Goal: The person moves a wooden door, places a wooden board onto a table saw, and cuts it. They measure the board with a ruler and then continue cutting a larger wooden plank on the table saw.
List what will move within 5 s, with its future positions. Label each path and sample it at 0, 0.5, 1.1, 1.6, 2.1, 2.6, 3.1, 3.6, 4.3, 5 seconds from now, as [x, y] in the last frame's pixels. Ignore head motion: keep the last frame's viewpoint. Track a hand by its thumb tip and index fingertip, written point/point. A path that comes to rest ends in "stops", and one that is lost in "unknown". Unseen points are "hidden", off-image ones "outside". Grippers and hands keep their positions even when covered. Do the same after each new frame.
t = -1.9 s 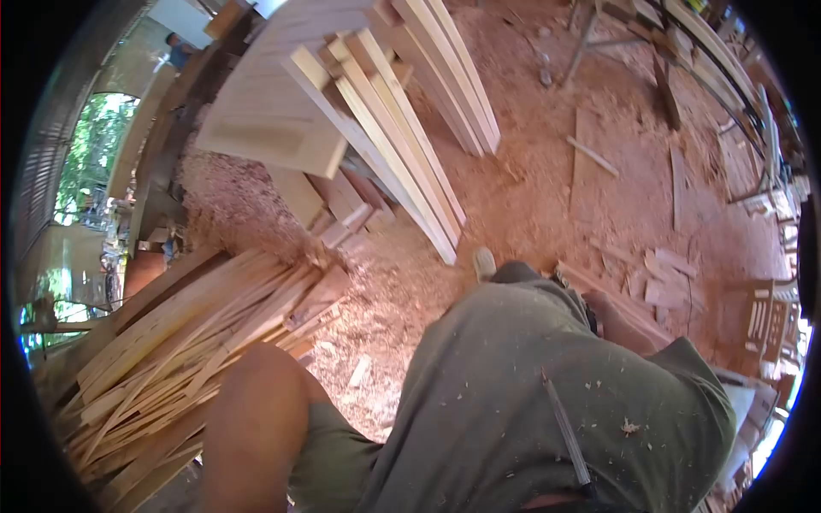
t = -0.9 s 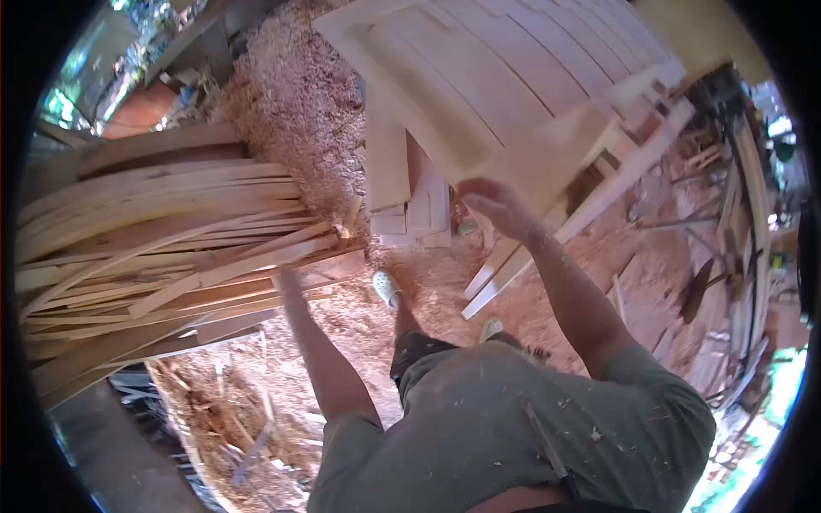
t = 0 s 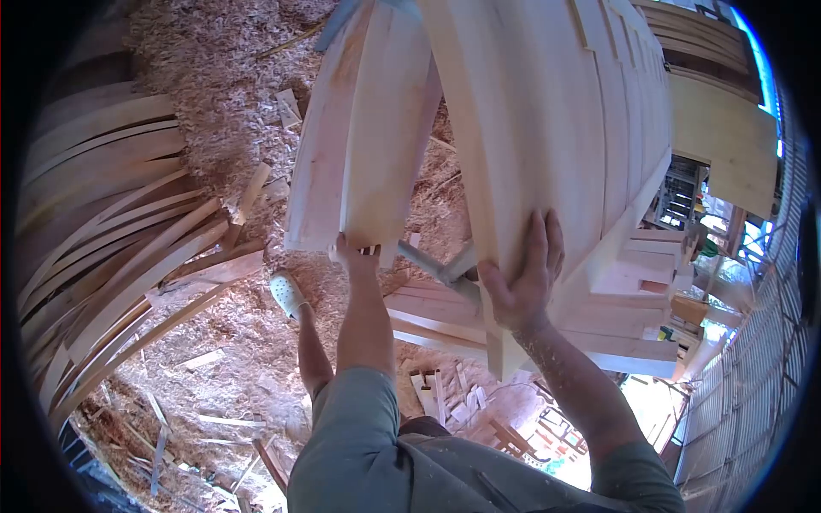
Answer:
thick wooden plank with reddish bark side: [387, 135] [391, 142] [380, 158] [358, 155] [327, 182] [342, 255] [364, 353] [362, 412] [388, 496] outside
left hand: [336, 232]/[349, 227] [343, 222]/[340, 237] [250, 326]/[255, 330] [328, 217]/[321, 211] [304, 299]/[285, 290] [325, 340]/[312, 331] [352, 413]/[325, 402] [327, 407]/[321, 403] [381, 398]/[373, 394] [447, 497]/[439, 495]
right hand: [486, 264]/[541, 214] [489, 264]/[539, 217] [387, 227]/[402, 218] [373, 228]/[384, 222] [335, 312]/[337, 302] [347, 346]/[341, 336] [359, 424]/[347, 417] [366, 485]/[353, 484] outside outside

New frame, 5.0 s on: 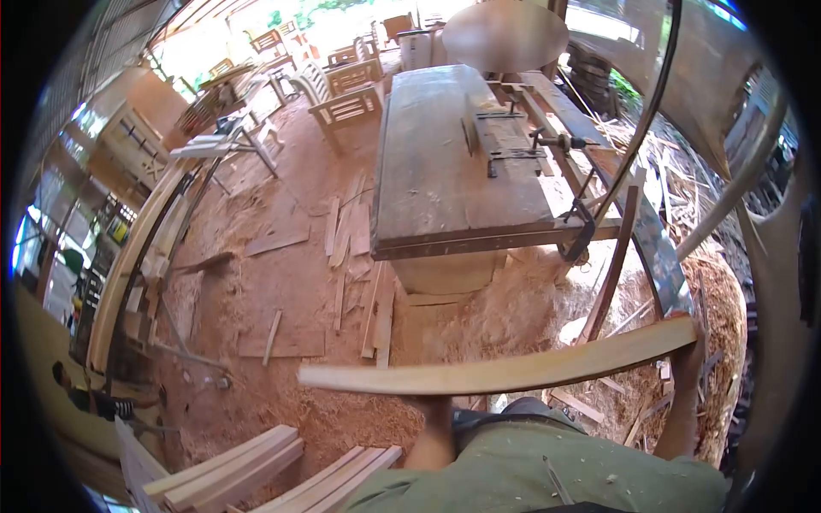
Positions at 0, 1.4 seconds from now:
thick wooden plank with reddish bark side: [507, 372] [484, 272]
left hand: [396, 383]/[409, 361] [461, 207]/[446, 216]
right hand: [696, 323]/[674, 321] [535, 457]/[524, 450]

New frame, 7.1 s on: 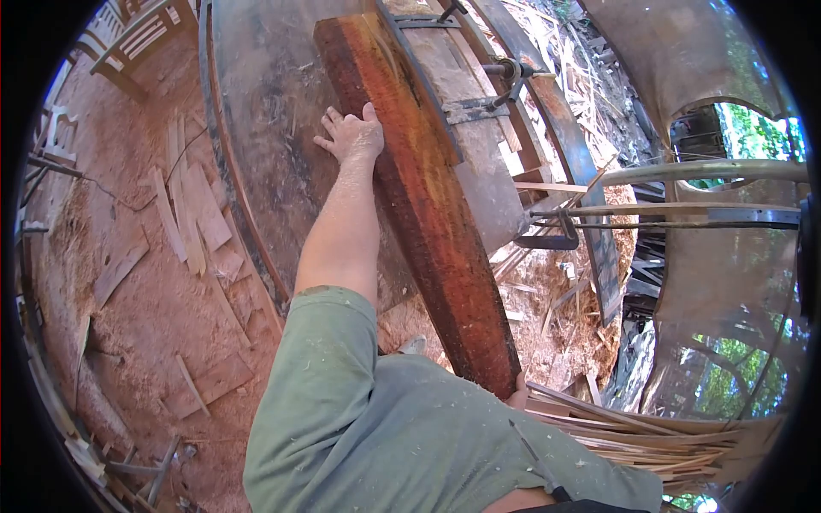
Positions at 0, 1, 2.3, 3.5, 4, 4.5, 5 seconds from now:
thick wooden plank with reddish bark side: [417, 199] [407, 174] [430, 205] [407, 167] [401, 157] [394, 142] [390, 131]
left hand: [367, 107]/[346, 119] [351, 76]/[332, 88] [406, 203]/[364, 198] [400, 183]/[379, 197] [391, 160]/[365, 174] [380, 141]/[354, 154] unknown

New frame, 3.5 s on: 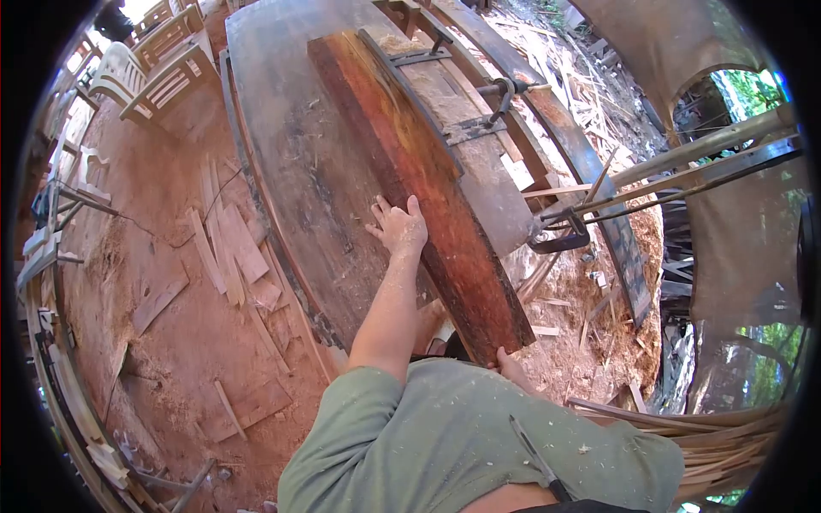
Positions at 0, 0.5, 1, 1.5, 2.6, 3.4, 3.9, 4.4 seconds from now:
thick wooden plank with reddish bark side: [417, 186] [411, 178] [404, 166] [400, 157] [390, 135] [391, 124] [381, 106] [376, 92]
left hand: [411, 199]/[396, 215] [401, 180]/[382, 197] [391, 165]/[370, 180] unknown
right hand: [501, 346]/[488, 366] [494, 329]/[480, 345] [482, 317]/[474, 337] [474, 304]/[465, 325] [458, 267]/[456, 290] [438, 231]/[434, 253] [420, 203]/[416, 223] [410, 187]/[404, 206]

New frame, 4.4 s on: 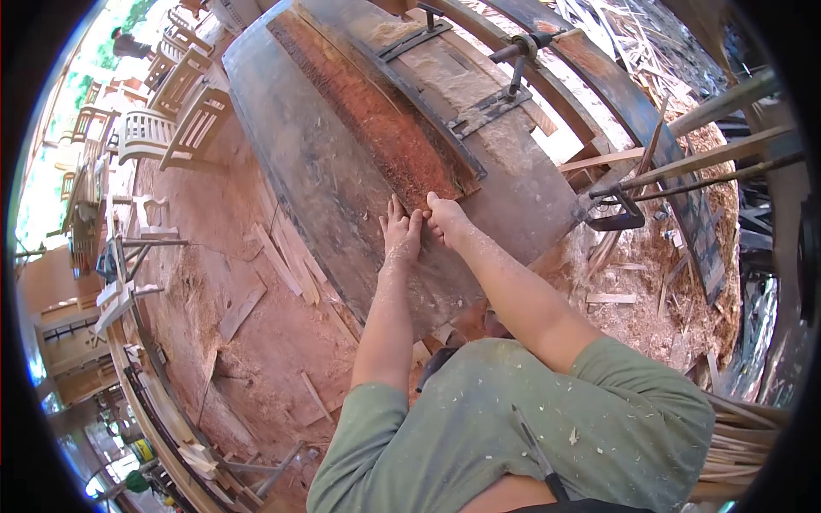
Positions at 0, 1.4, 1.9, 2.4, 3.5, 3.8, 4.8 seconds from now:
thick wooden plank with reddish bark side: [367, 103] [353, 95] [344, 87] [338, 80] [328, 73] [315, 64] [282, 75]
left hand: [419, 212]/[404, 203] [402, 185]/[404, 190] [395, 174]/[397, 177] [386, 164]/[389, 166] [315, 168]/[313, 179] [310, 182]/[304, 202] [306, 188]/[306, 203]
right hand: [430, 192]/[426, 215] [412, 173]/[413, 192] [404, 163]/[405, 182] [391, 164]/[397, 166] [384, 132]/[383, 145] [361, 116]/[362, 124] [289, 115]/[301, 85]

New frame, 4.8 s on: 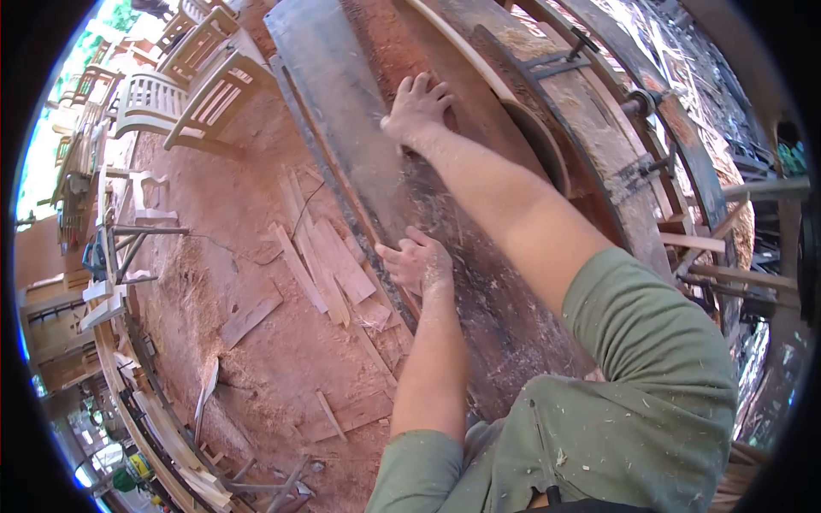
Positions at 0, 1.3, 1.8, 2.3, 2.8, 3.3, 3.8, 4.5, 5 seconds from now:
thick wooden plank with reddish bark side: [404, 58] [445, 200] stops
narrow pale wooden strip: [455, 45] [455, 45] [443, 28] [432, 14] [423, 3] [438, 23] [423, 15] [510, 283] [505, 282]
left hand: [411, 229]/[401, 245] [388, 230]/[390, 251] unknown
right hand: [392, 117]/[417, 79] outside unknown

